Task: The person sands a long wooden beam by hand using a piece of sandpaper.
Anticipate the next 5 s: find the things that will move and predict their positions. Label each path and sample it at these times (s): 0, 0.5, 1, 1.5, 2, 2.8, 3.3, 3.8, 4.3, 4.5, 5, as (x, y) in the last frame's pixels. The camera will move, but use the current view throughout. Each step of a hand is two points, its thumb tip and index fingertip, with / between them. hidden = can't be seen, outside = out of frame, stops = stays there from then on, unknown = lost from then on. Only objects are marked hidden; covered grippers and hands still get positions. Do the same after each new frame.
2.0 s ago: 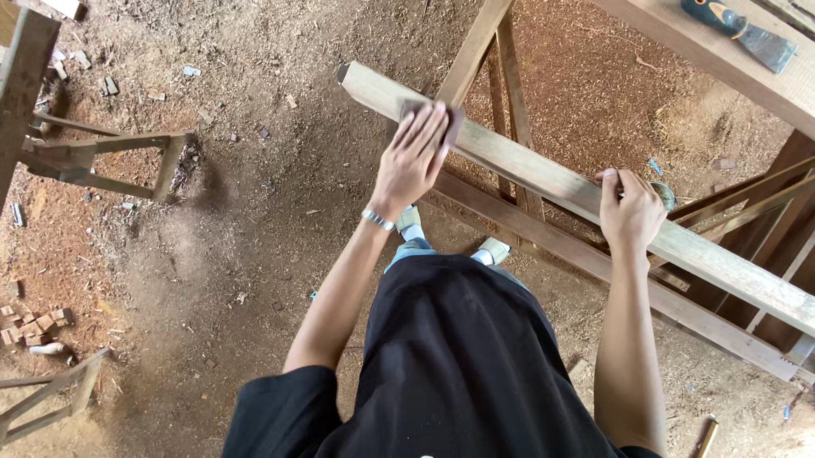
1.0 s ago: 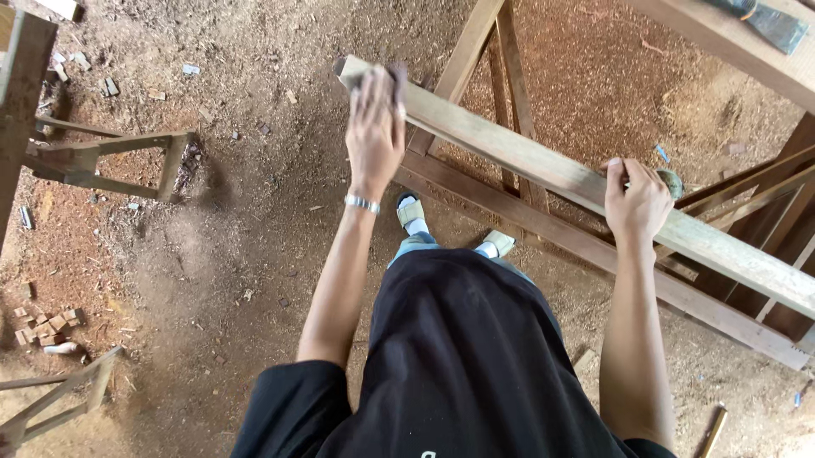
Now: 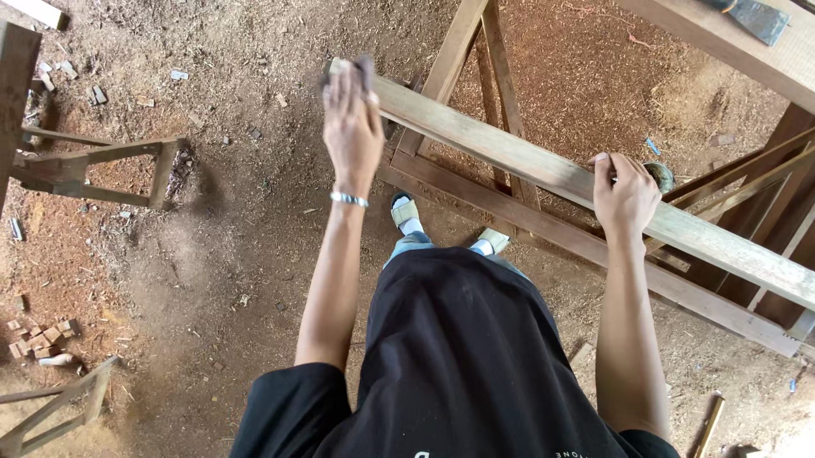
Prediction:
piece of brown sandpaper: (350, 74) (330, 59) (331, 52) (324, 54) (322, 52) (336, 80) (326, 66) (324, 67) (323, 81) stops
left hand: (373, 97)/(357, 69) (352, 77)/(336, 54) (341, 68)/(331, 53) (317, 62)/(335, 81) (317, 66)/(332, 77) (342, 96)/(337, 76) (325, 83)/(340, 95) (318, 82)/(336, 90) (310, 87)/(323, 85) (318, 93)/(333, 98) (314, 94)/(330, 91)
right hand: (605, 155)/(598, 168) (607, 154)/(602, 169) (608, 154)/(607, 171) (612, 152)/(605, 164) (611, 152)/(608, 169) (609, 159)/(608, 172) (614, 157)/(611, 172) (616, 159)/(612, 176) stops

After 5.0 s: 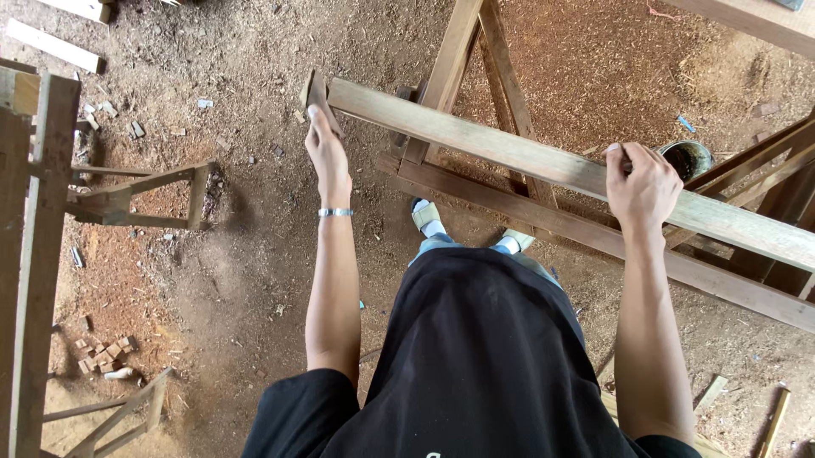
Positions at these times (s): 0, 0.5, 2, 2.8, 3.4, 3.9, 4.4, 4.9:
piece of brown sandpaper: (317, 98) (331, 94) (399, 103) (342, 72) (353, 80) (355, 86) (344, 80) (337, 82)
left hand: (313, 108)/(330, 104) (340, 102)/(332, 80) (410, 122)/(407, 92) (368, 87)/(353, 58) (376, 101)/(363, 72) (381, 104)/(371, 74) (373, 95)/(364, 67) (359, 102)/(353, 72)
right hand: (618, 146)/(620, 168) (613, 144)/(616, 163) (612, 138)/(608, 151) (617, 141)/(612, 157) (611, 145)/(609, 157) stops

